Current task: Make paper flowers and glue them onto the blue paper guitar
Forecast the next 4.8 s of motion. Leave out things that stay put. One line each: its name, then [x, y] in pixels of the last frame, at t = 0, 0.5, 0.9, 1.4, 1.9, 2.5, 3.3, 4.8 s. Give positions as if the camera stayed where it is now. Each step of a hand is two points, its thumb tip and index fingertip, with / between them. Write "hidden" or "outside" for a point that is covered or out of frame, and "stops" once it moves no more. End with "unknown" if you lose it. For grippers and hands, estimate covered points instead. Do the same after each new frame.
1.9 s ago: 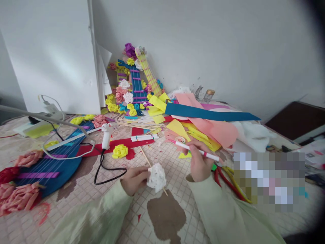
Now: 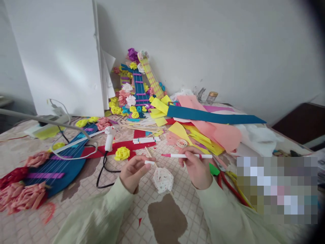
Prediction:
white paper flower: [163, 180] [163, 180] [163, 180] [163, 180] [163, 180] [163, 180] [163, 180] [162, 157]
white marker with pink band: [188, 156] [180, 164] [175, 161] [175, 145] [146, 142] [145, 146] stops
white marker with green band and orange tip: [144, 140] [144, 140] [144, 140] [144, 140] [144, 140] [145, 140] [176, 162] [178, 151]
white cap of pink marker: [149, 163] [151, 167] [152, 173] hidden hidden [133, 145] stops
white cap of green-banded marker: hidden hidden hidden hidden hidden hidden [153, 176] [158, 153]
left hand: [150, 165]/[147, 162] [152, 170]/[148, 167] [154, 176]/[153, 171] [162, 183]/[164, 181] [164, 193]/[165, 196] [151, 174]/[155, 173] [156, 170]/[153, 187] [163, 167]/[158, 158]
right hand: [187, 153]/[184, 156] [177, 161]/[174, 164] [170, 165]/[170, 164] [175, 149]/[168, 152] [149, 144]/[146, 142] [154, 138]/[153, 139] [168, 158]/[165, 170] [168, 149]/[170, 150]

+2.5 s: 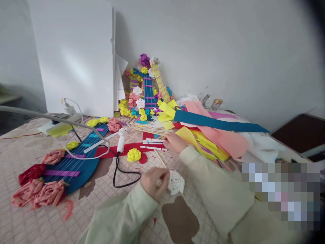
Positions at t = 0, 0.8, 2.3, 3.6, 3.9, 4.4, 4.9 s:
white paper flower: [175, 182] [175, 182] [176, 161] [166, 164] [166, 168] stops
white marker with green band and orange tip: [154, 143] [190, 165] [190, 155] [202, 166] [200, 167] [198, 169] [199, 164]
white cap of green-banded marker: hidden [174, 178] [176, 156] stops
left hand: [167, 176]/[171, 175] [175, 173]/[171, 188] [178, 169]/[172, 161] [167, 171]/[167, 163] stops
right hand: [165, 142]/[164, 142] [185, 161]/[182, 173] [184, 154]/[185, 154] [191, 161]/[189, 159] [188, 166]/[186, 166] [186, 167]/[184, 167] [189, 162]/[187, 162]

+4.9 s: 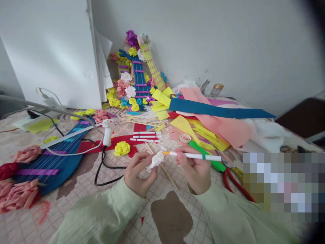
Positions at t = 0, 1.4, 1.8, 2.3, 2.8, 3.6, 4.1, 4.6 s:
white paper flower: [156, 161] [154, 163] [154, 163] [153, 166] [154, 167] [160, 164] [158, 167] [159, 168]
white marker with green band and orange tip: [192, 156] [195, 161] [198, 165] [190, 174] [190, 173] [195, 167] [189, 170] [190, 166]
left hand: [154, 167]/[158, 157] [156, 168]/[156, 163] [157, 168]/[158, 164] [160, 171]/[157, 161] [160, 173]/[158, 162] [160, 167]/[160, 165] stops
right hand: [180, 155]/[177, 155] [180, 160]/[177, 159] [181, 161]/[178, 159] [174, 173]/[169, 168] [173, 170]/[169, 167] [179, 165]/[175, 161] [174, 168]/[170, 166] [175, 164]/[171, 162]

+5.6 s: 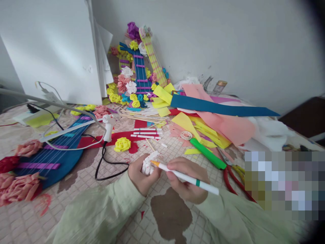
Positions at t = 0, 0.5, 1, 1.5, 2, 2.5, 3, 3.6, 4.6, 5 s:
white marker with green band and orange tip: [185, 178] [186, 173] [193, 167] [197, 167] [193, 174] [196, 169] [193, 163] [197, 161] [192, 165] [198, 165]
left hand: [160, 168]/[157, 168] [161, 167]/[157, 167] [161, 167]/[157, 167] [161, 167]/[157, 167] [162, 170]/[158, 170] [161, 170]/[157, 170] [162, 170]/[158, 169] [161, 170]/[158, 170] [160, 169]/[158, 159] [160, 168]/[158, 158]
right hand: [169, 176]/[167, 170] [172, 172]/[169, 168] [178, 163]/[177, 161] [181, 165]/[180, 162] [177, 173]/[174, 169] [179, 167]/[177, 164] [179, 162]/[177, 160] [182, 159]/[181, 158] [178, 164]/[177, 160] [181, 163]/[180, 160]

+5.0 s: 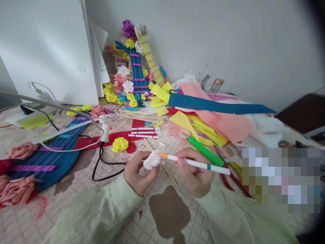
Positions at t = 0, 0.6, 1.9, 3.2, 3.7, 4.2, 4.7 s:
white marker with green band and orange tip: [194, 163] [194, 158] [193, 163] [190, 165] [189, 167] [191, 165] [188, 163]
left hand: [158, 167]/[155, 157] [157, 166]/[155, 157] [158, 166]/[154, 157] [154, 165]/[152, 164] [154, 164]/[151, 165] [155, 166]/[152, 165] [157, 167]/[153, 167]
right hand: [178, 162]/[176, 159] [181, 156]/[180, 155] [178, 161]/[176, 160] [175, 166]/[174, 164] [175, 166]/[173, 165] [177, 164]/[175, 161] [175, 162]/[172, 160]

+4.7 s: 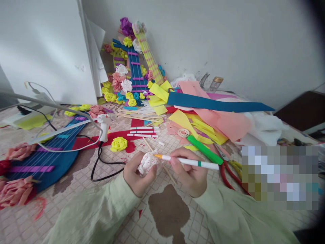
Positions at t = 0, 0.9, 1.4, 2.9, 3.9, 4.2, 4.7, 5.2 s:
white marker with green band and orange tip: [187, 161] [190, 161] [192, 172] [193, 162] [189, 162] [188, 159] [196, 156] [189, 169]
left hand: [156, 166]/[152, 166] [157, 169]/[154, 168] [156, 165]/[151, 157] [156, 165]/[152, 159] [157, 168]/[155, 161] [156, 168]/[154, 160] [154, 165]/[151, 154] [154, 164]/[150, 153]
right hand: [174, 161]/[171, 159] [176, 160]/[175, 158] [174, 169]/[173, 166] [177, 160]/[176, 160] [173, 162]/[171, 160] [175, 159]/[173, 160] [182, 153]/[180, 153] [172, 167]/[170, 165]

